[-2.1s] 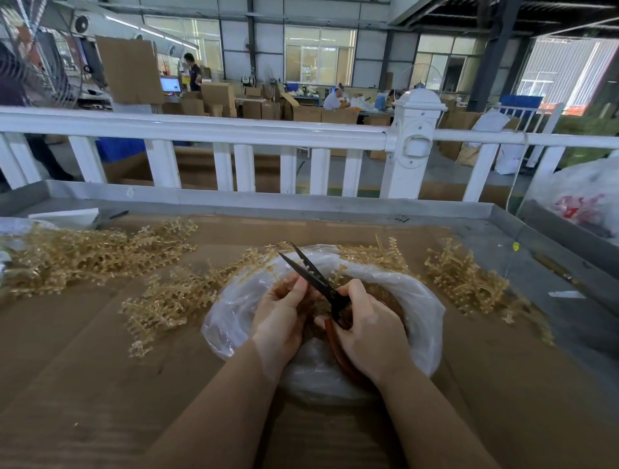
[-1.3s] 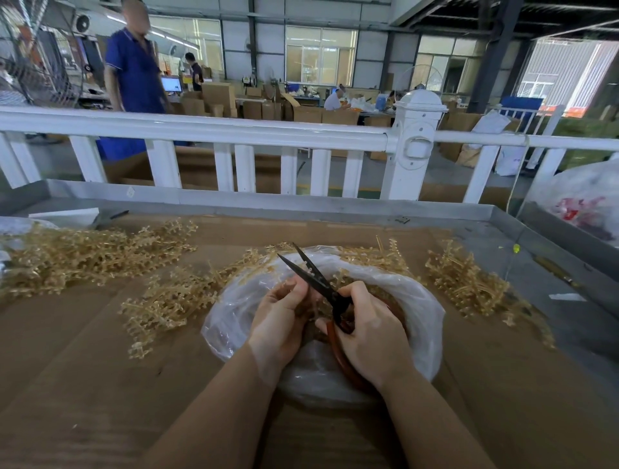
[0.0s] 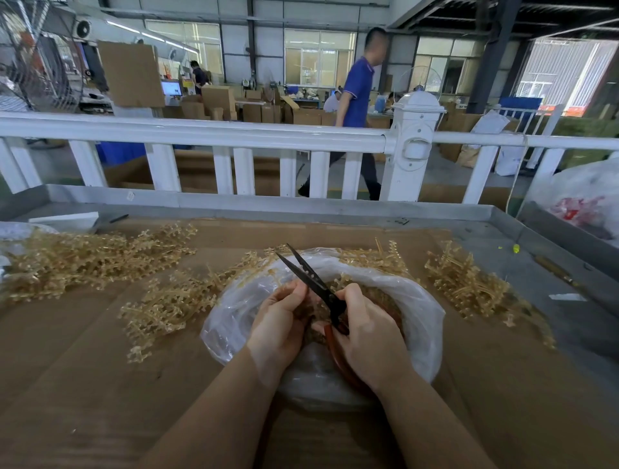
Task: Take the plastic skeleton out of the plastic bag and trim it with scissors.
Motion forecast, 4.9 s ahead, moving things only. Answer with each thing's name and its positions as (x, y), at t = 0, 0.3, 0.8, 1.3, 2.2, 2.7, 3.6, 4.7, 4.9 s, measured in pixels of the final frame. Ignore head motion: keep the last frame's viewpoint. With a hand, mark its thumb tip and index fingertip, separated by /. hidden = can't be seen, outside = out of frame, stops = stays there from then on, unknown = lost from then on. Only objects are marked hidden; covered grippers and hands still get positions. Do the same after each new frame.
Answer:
left hand: (308, 285)/(309, 283) (310, 285)/(309, 286) (310, 285)/(307, 287) (293, 280)/(302, 278) (302, 291)/(305, 278) (296, 288)/(292, 269) (292, 289)/(289, 266) (296, 291)/(291, 272) (296, 291)/(291, 272)
right hand: (313, 317)/(334, 297) (314, 319)/(336, 301) (312, 318)/(335, 289) (310, 319)/(330, 298) (316, 317)/(339, 299) (311, 324)/(331, 302) stops

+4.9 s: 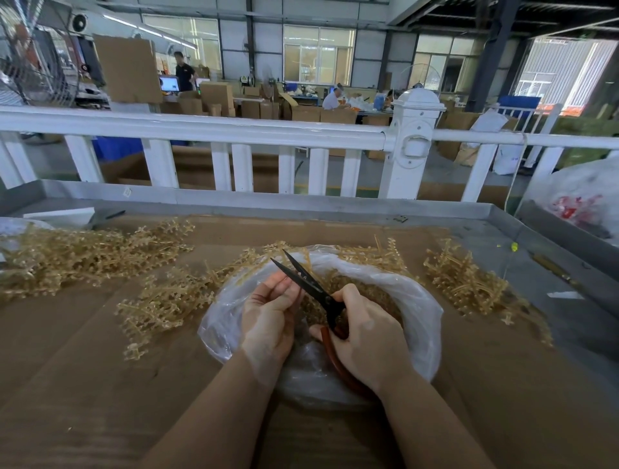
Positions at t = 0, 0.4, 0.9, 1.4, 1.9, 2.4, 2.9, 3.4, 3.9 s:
left hand: (296, 289)/(291, 269) (300, 292)/(295, 275) (298, 285)/(294, 270) (294, 283)/(286, 279) (302, 287)/(289, 281) (301, 286)/(295, 276) (303, 288)/(300, 279) (302, 290)/(302, 264) (293, 278)/(299, 273)

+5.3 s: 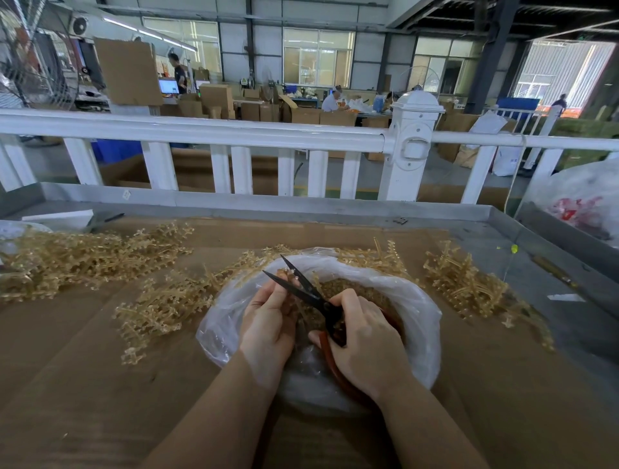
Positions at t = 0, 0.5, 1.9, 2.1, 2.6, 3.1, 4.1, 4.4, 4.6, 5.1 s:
left hand: (282, 283)/(285, 276) (287, 282)/(293, 275) (284, 280)/(291, 274) (280, 280)/(287, 274) (284, 278)/(291, 272) (287, 279)/(294, 274) (287, 280)/(294, 276) (295, 285)/(301, 283) stops

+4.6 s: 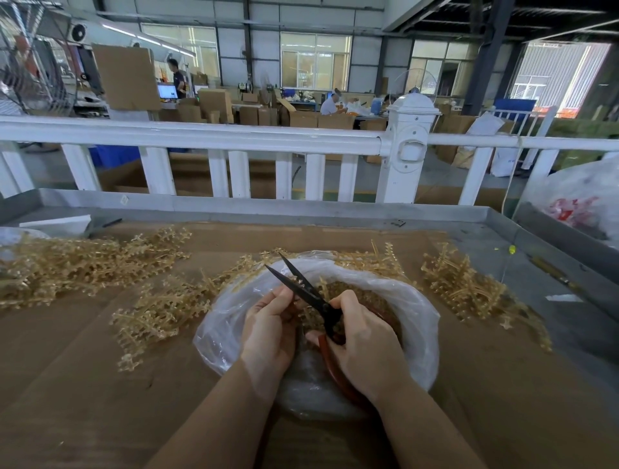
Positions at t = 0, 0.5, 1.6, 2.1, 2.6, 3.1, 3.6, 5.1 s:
black scissors with red handles: (330, 314) (328, 316) (330, 316) (330, 316) (331, 315) (331, 315) (331, 313) (370, 251)
golden plastic skeleton sprig: (301, 307) (299, 306) (299, 308) (298, 308) (299, 309) (300, 309) (301, 309) (348, 292)
left hand: (292, 289)/(298, 288) (290, 288)/(295, 290) (293, 289)/(304, 286) (291, 288)/(299, 290) (294, 291)/(299, 291) (296, 290)/(300, 293) (298, 290)/(307, 293) (299, 263)/(304, 260)
right hand: (305, 330)/(327, 310) (304, 334)/(326, 313) (305, 329)/(328, 308) (304, 333)/(330, 313) (305, 334)/(327, 313) (304, 329)/(329, 311) (304, 332)/(328, 311) (348, 255)/(362, 239)

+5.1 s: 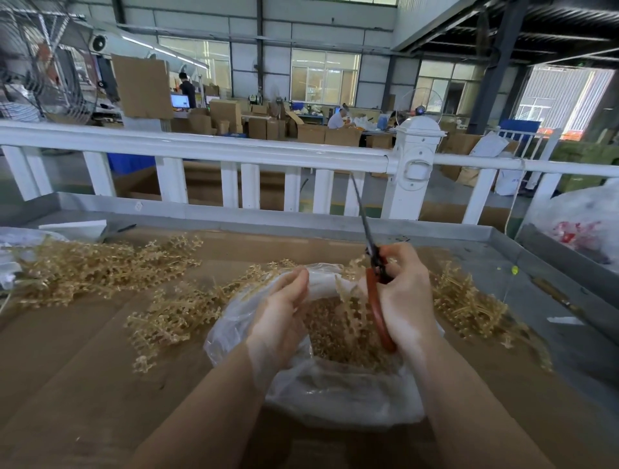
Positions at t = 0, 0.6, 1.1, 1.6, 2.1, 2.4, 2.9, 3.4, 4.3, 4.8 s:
black scissors with red handles: (376, 266) (381, 275) (367, 295) (345, 314) (341, 323) stops
golden plastic skeleton sprig: (354, 305) (350, 308) (326, 289) (297, 302) (281, 302) (284, 302) (286, 304) stops
left hand: (308, 275)/(312, 272) (346, 324)/(346, 307) (335, 300)/(335, 297) (304, 299)/(300, 289) (289, 290)/(281, 282) (291, 292)/(285, 284) (294, 297)/(290, 286) (294, 295)/(291, 286) (299, 297)/(297, 287) (302, 298)/(300, 289)
right hand: (355, 269)/(369, 255) (360, 282)/(376, 269) (341, 301)/(359, 287) (324, 330)/(343, 310) (320, 341)/(337, 320) (320, 343)/(337, 321) stops

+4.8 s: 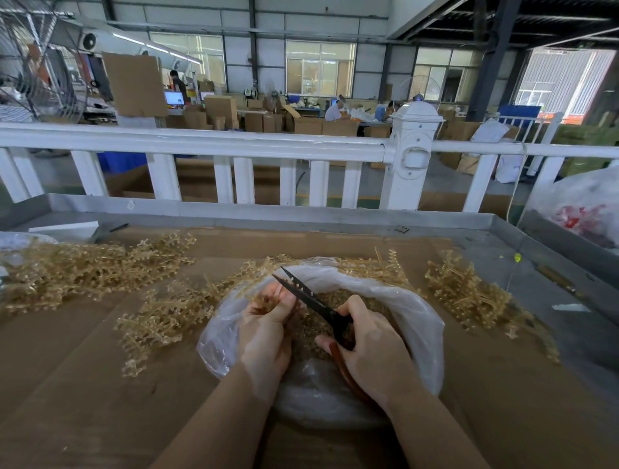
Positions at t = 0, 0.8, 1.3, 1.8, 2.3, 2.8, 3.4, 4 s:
golden plastic skeleton sprig: (285, 301) (294, 303) (293, 305) (298, 305) (300, 304) (302, 306) (298, 305) (297, 306)
left hand: (297, 294)/(294, 285) (307, 302)/(307, 290) (303, 301)/(302, 288) (299, 297)/(297, 289) (300, 299)/(299, 291) (301, 301)/(300, 287) (301, 298)/(300, 289) (294, 284)/(296, 284)

